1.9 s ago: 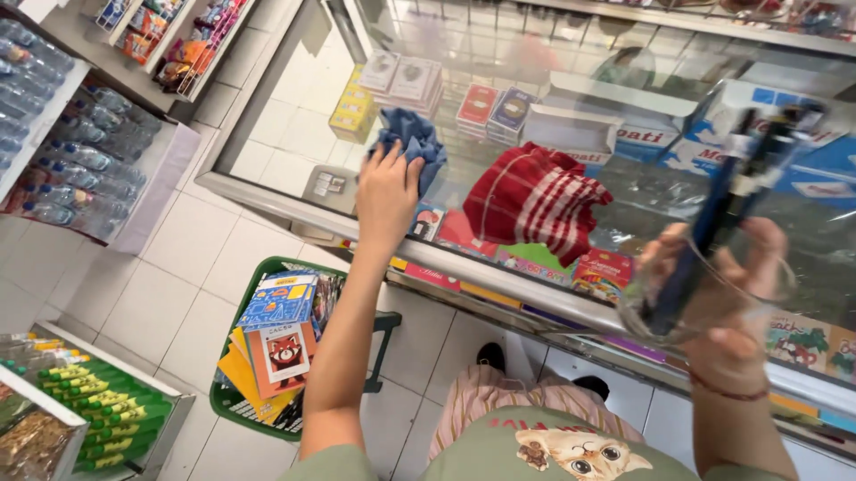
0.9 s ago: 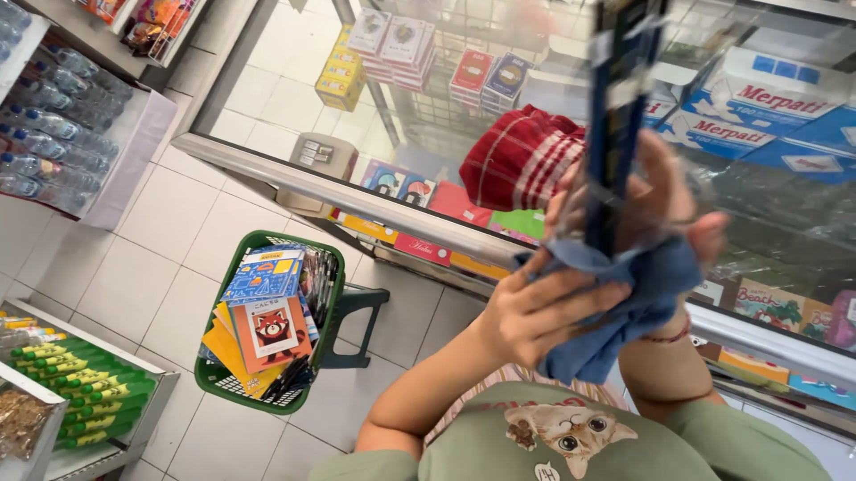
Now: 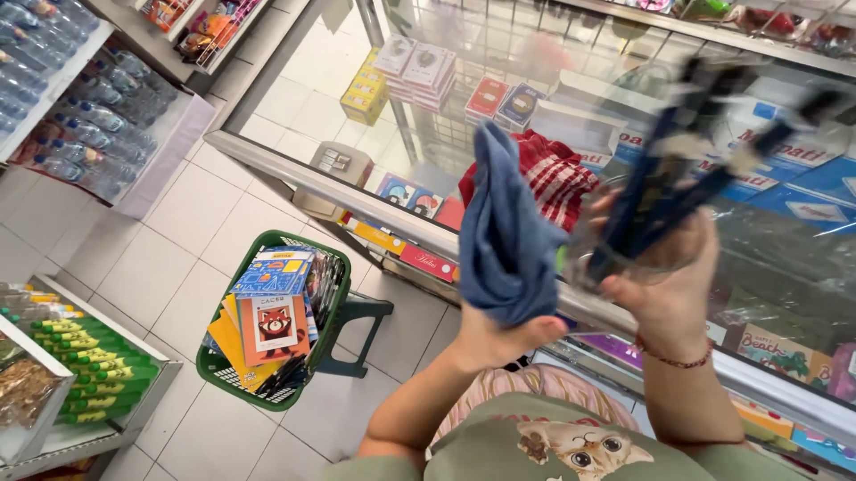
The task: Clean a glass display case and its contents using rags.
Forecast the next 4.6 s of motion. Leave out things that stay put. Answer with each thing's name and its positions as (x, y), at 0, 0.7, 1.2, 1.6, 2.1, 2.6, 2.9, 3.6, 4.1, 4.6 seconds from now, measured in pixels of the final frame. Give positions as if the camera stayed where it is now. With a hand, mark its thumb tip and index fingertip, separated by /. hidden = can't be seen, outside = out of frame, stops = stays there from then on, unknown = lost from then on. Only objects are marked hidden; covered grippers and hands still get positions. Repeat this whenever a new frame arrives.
blue rag: (506, 234) (537, 273) (511, 207) (595, 320) (519, 231) (579, 309) (577, 271) (430, 115) (410, 139) (410, 139)
red plaid rag: (546, 176) (546, 176) (546, 176) (546, 176) (546, 176) (546, 176) (546, 176) (546, 176) (546, 200) (691, 279)
clear glass of pencils: (639, 230) (666, 241) (596, 231) (668, 231) (601, 255) (638, 245) (712, 263) (716, 237) (713, 239) (737, 202)
left hand: (554, 319)/(539, 245) (545, 313)/(543, 300) (600, 298)/(544, 217) (572, 325)/(591, 303) (610, 319)/(548, 230) (613, 325)/(614, 304) (590, 314)/(593, 281) (466, 156)/(438, 124) (532, 236)/(548, 179) (702, 301)/(717, 267)
right hand: (601, 270)/(652, 187) (744, 288)/(664, 183) (634, 271)/(604, 197) (744, 272)/(689, 199) (659, 249)/(617, 206) (676, 306)/(603, 212) (739, 345)/(724, 201) (707, 283)/(749, 198) (776, 277)/(713, 185) (706, 257)/(695, 194)

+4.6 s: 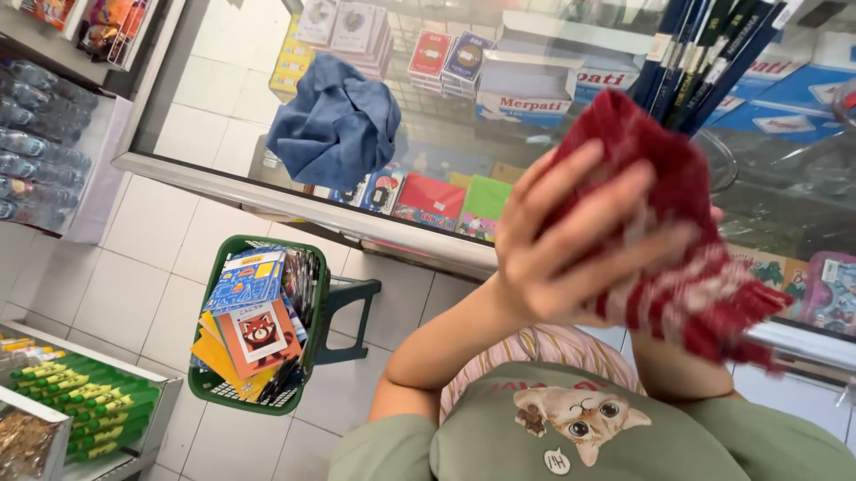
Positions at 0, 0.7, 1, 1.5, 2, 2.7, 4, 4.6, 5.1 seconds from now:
red plaid rag: (655, 234) (574, 223) (558, 223) (552, 236) (562, 264) (535, 290) (528, 207) (511, 232) (488, 137)
clear glass of pencils: (695, 140) (672, 182) (706, 209) (626, 193) (608, 189) (588, 225) (620, 237) (643, 213) (603, 198)
left hand: (669, 255)/(679, 222) (597, 256)/(568, 205) (589, 251)/(575, 213) (587, 246)/(545, 207) (559, 246)/(516, 213) (543, 261)/(512, 248) (536, 220)/(543, 193) (513, 248)/(513, 215) (503, 174)/(462, 113)
right hand: (669, 209)/(652, 135) (702, 268)/(707, 139) (612, 275)/(745, 151) (680, 215)/(624, 169) (622, 190)/(598, 158) (569, 264)/(583, 177) (608, 310)/(611, 174) (608, 257)/(674, 158) (602, 236)/(593, 164)

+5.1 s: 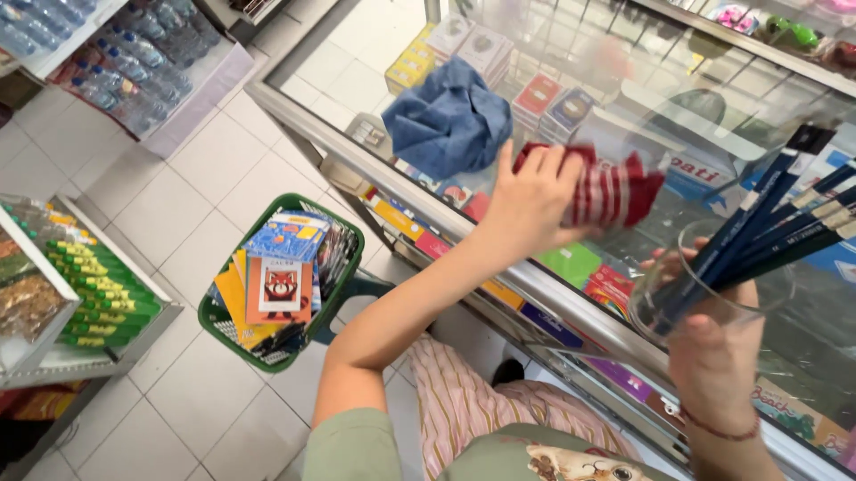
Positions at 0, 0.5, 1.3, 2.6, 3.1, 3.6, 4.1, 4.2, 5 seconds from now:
red plaid rag: (595, 187) (616, 202) stops
clear glass of pencils: (706, 283) (634, 209) outside outside outside hidden hidden hidden hidden
left hand: (595, 226)/(580, 157) (451, 69)/(444, 0) outside outside outside (320, 73)/outside (347, 339)/(346, 319) (360, 359)/(358, 345) (334, 366)/(326, 337)
right hand: (699, 318)/(701, 248) (630, 211)/(633, 179) outside outside outside (526, 80)/(533, 39) (427, 285)/(418, 257) (408, 290)/(400, 268) (357, 311)/(360, 301)

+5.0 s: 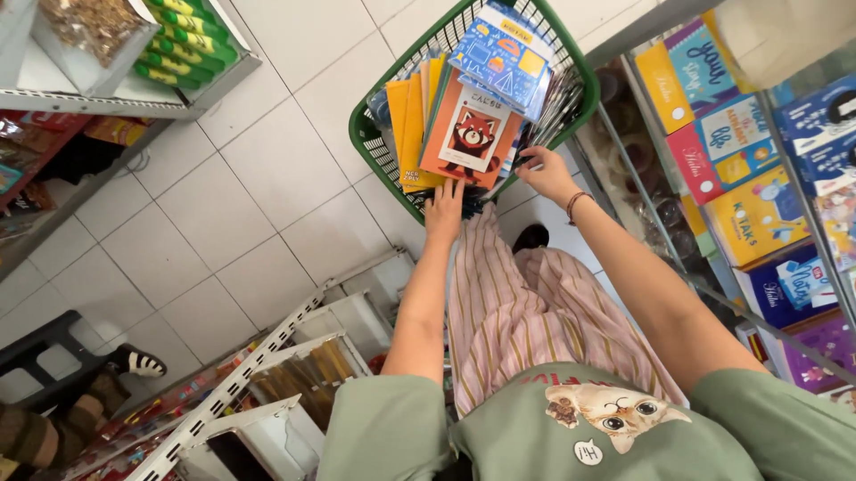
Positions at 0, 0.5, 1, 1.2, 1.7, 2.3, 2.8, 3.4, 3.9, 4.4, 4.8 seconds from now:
bundle of dark pens and pencils: (471, 203) (471, 203) (475, 200) (485, 186) (595, 191) outside outside outside stops
left hand: (455, 207)/(461, 175) (454, 202)/(463, 186) (465, 208)/(468, 190) (483, 196)/(481, 175) (630, 173)/(626, 139) outside outside outside outside outside outside
right hand: (518, 172)/(523, 155) (514, 203)/(515, 191) (510, 198)/(507, 189) (513, 190)/(506, 182) (615, 219)/(601, 191) outside outside outside outside outside outside

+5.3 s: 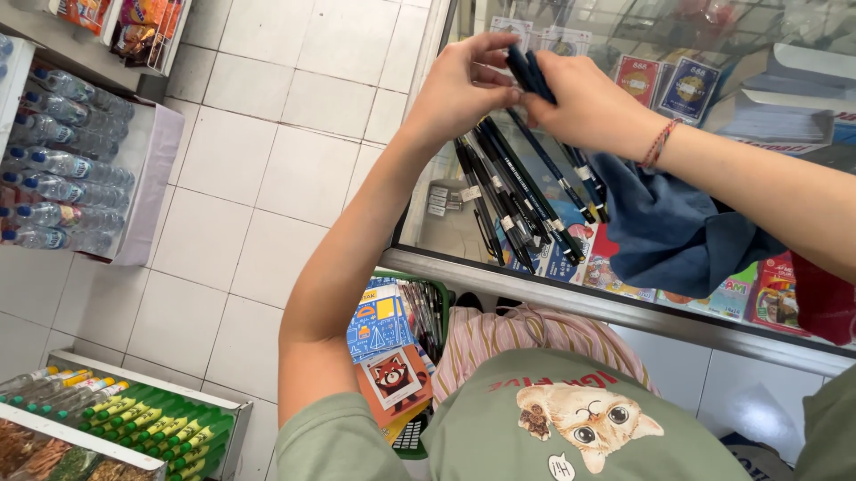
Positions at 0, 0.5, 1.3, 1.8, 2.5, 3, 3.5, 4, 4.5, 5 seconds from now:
small bunch of blue pencils: (555, 127) (636, 57) (618, 54) (607, 44) (585, 38) (577, 56) (609, 27) outside outside outside
single blue pencil: (548, 163) (546, 145) (607, 65) (609, 61) (592, 51) (591, 60) (591, 44) (539, 81) (594, 169) (594, 169)
dark green pencil: hidden hidden hidden hidden hidden (557, 120) (599, 83) (688, 3) outside outside
left hand: (511, 98)/(514, 39) (498, 95)/(499, 79) (632, 51)/outside (648, 33)/outside (600, 42)/outside (585, 5)/outside outside (560, 39)/(573, 36) (598, 96)/(607, 42) outside
right hand: (525, 99)/(537, 86) (656, 5)/(636, 22) (584, 55)/(571, 56) (547, 60)/(567, 49) (563, 74)/(559, 34) (570, 59)/(541, 59) (609, 3)/(589, 14) outside outside outside

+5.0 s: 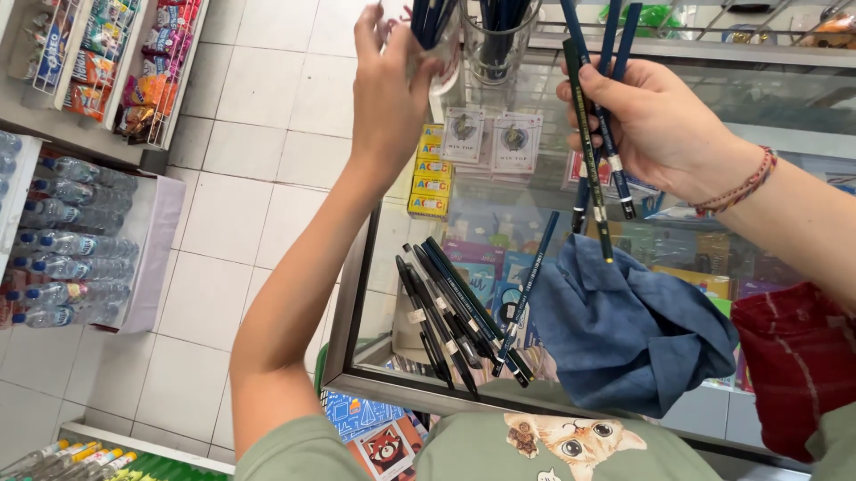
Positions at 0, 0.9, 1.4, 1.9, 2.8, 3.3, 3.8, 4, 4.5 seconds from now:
glass of pencils with red lettering: (431, 48) (485, 219) stops
small bunch of blue pencils: (599, 110) (628, 184) (664, 87) (558, 74) (514, 147) (460, 122) (449, 135) (453, 118) (523, 130)
dark green pencil: (588, 150) (638, 243) (590, 230) stops
left hand: (433, 58)/(418, 37) (493, 277)/(470, 255) (527, 127)/(524, 76) (563, 100)/(534, 69) (509, 202)/(504, 178) (482, 135)/(480, 127) (446, 74)/(461, 87) (434, 64)/(460, 79) (445, 117)/(450, 93)
right hand: (588, 68)/(572, 86) (605, 196)/(584, 171) outside/(702, 50) unknown

